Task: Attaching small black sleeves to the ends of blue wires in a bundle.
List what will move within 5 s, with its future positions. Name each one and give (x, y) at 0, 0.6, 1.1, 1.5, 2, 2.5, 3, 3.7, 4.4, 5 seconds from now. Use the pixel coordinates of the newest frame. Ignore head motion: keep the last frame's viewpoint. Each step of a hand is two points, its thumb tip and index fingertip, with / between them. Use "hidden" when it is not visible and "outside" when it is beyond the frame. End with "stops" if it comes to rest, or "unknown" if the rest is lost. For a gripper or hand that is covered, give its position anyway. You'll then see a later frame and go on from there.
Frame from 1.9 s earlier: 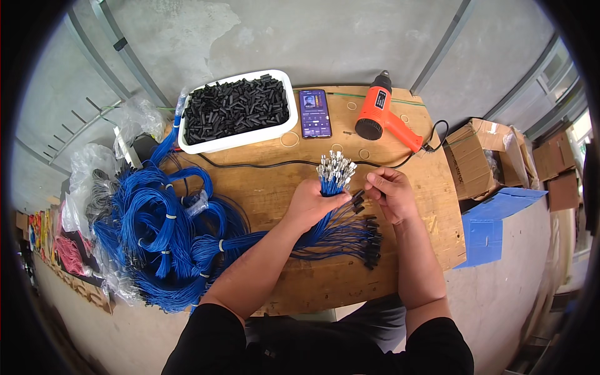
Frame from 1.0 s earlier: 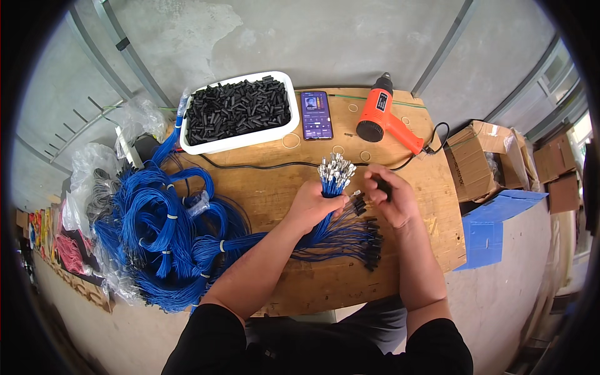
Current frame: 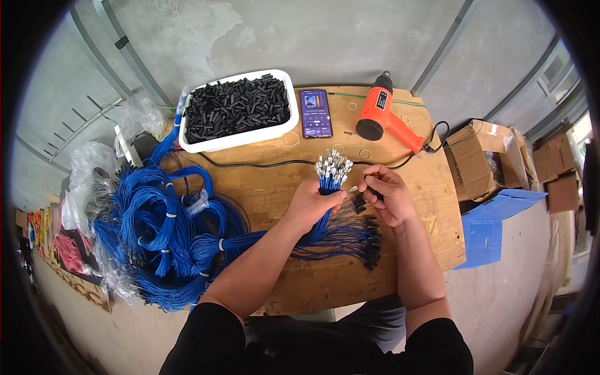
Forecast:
small black sleeve: (364, 182) (359, 184) (357, 185) (358, 185) (359, 185) (359, 189) (359, 189) (358, 191) (358, 198) hidden
right hand: (371, 176)/(364, 174) (364, 183)/(361, 176) (362, 186)/(360, 179) (364, 183)/(360, 176) (364, 186)/(360, 178) (363, 185)/(360, 181) (365, 183)/(362, 180) (366, 181)/(360, 185) (366, 179)/(363, 178) (359, 187)/(360, 186)

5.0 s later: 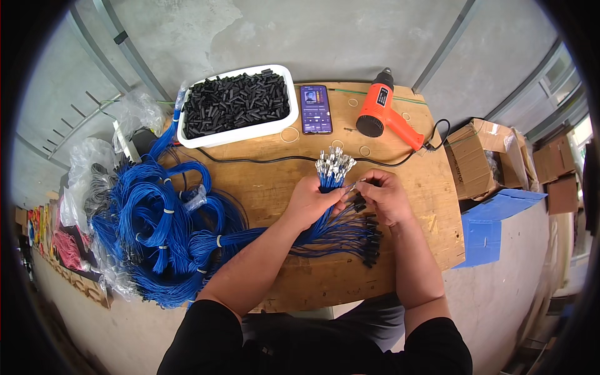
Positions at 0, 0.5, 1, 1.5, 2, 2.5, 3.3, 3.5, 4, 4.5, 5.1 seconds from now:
small black sleeve: hidden hidden hidden (375, 168) (373, 170) (361, 175) (354, 180) (355, 181) (354, 184) (359, 182) (355, 187)
handful of black sleeves: hidden hidden hidden (385, 185) (382, 186) (376, 192) hidden hidden hidden (377, 191) (373, 196)
right hand: (358, 184)/(359, 183) (358, 183)/(359, 184) (358, 186)/(358, 186) (381, 166)/(371, 157) (379, 167)/(371, 163) (367, 174)/(363, 169) (361, 180)/(361, 174) (361, 179)/(360, 174) (360, 180)/(360, 177) (369, 172)/(363, 175) (364, 179)/(357, 182)

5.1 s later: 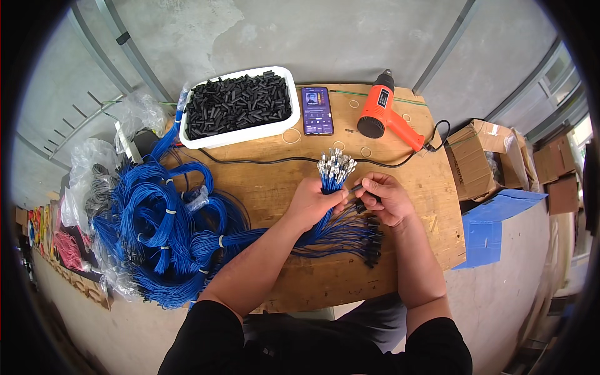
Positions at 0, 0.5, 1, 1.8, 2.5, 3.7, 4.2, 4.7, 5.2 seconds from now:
right hand: (366, 179)/(359, 183) (366, 181)/(358, 183) (372, 174)/(368, 172) (349, 198)/(347, 191) (353, 223)/(352, 220) (351, 178)/(351, 173) (355, 183)/(355, 177) (352, 180)/(352, 177) (360, 173)/(357, 177)

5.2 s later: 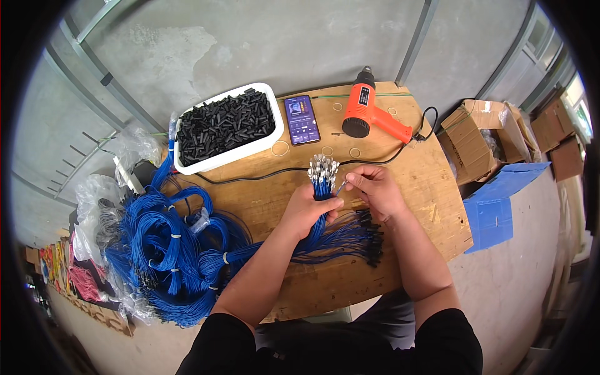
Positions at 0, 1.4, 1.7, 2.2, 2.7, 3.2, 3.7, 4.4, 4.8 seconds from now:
small black sleeve: hidden hidden (357, 172) (355, 172) (346, 180) stops
left hand: (339, 199)/(336, 197) (338, 193)/(337, 193) (337, 191)/(335, 193) (334, 189)/(333, 190) (331, 187)/(329, 190) (333, 190)/(332, 191) stops
right hand: (349, 175)/(348, 179) (358, 170)/(352, 179) (364, 168)/(358, 167) (362, 166)/(356, 163) (353, 177)/(352, 174) (351, 181)/(352, 176) (351, 179)/(351, 173) (351, 181)/(351, 175) (354, 177)/(355, 172)

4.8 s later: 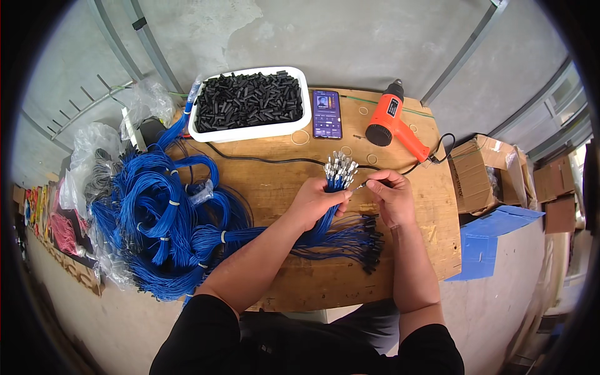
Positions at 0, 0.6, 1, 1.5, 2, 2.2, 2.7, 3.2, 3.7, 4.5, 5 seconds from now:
small black sleeve: (365, 184) (367, 185) (361, 189) (363, 187) (365, 201) stops
small black sleeve: hidden hidden hidden hidden hidden hidden hidden hidden (381, 174) (375, 174) (361, 184)
right hand: (369, 182)/(371, 178) (376, 176)/(369, 180) (371, 180)/(366, 184) (377, 174)/(371, 180) (362, 187)/(363, 185) (362, 189)/(364, 188) (361, 187)/(364, 187) (361, 189)/(363, 191) (384, 174)/(382, 167) (380, 174)/(375, 169) (366, 186)/(364, 179)

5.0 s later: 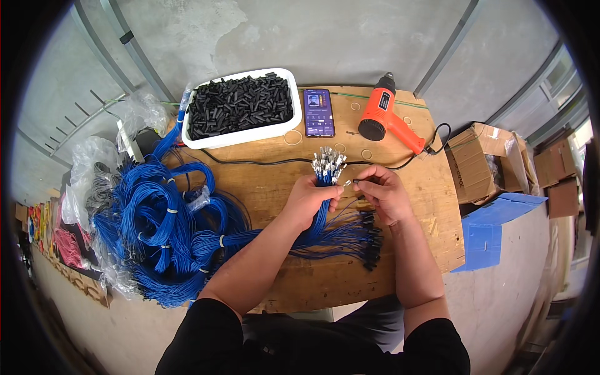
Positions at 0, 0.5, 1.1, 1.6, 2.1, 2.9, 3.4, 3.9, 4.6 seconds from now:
small black sleeve: (356, 181) (353, 182) (354, 185) (359, 183) (356, 188) (361, 199) hidden hidden hidden
left hand: (341, 188)/(338, 190) (343, 190)/(339, 190) (344, 192)/(341, 193) (346, 193)/(343, 194) (347, 194)/(343, 197) (350, 200)/(347, 198) (349, 200)/(345, 199) (348, 194)/(345, 194) unknown
right hand: (361, 183)/(358, 176) (359, 182)/(357, 175) (358, 181)/(356, 177) (367, 176)/(362, 176) (364, 180)/(359, 182) (366, 176)/(365, 175) (357, 184)/(358, 183) (357, 187)/(357, 184) (372, 171)/(367, 167)

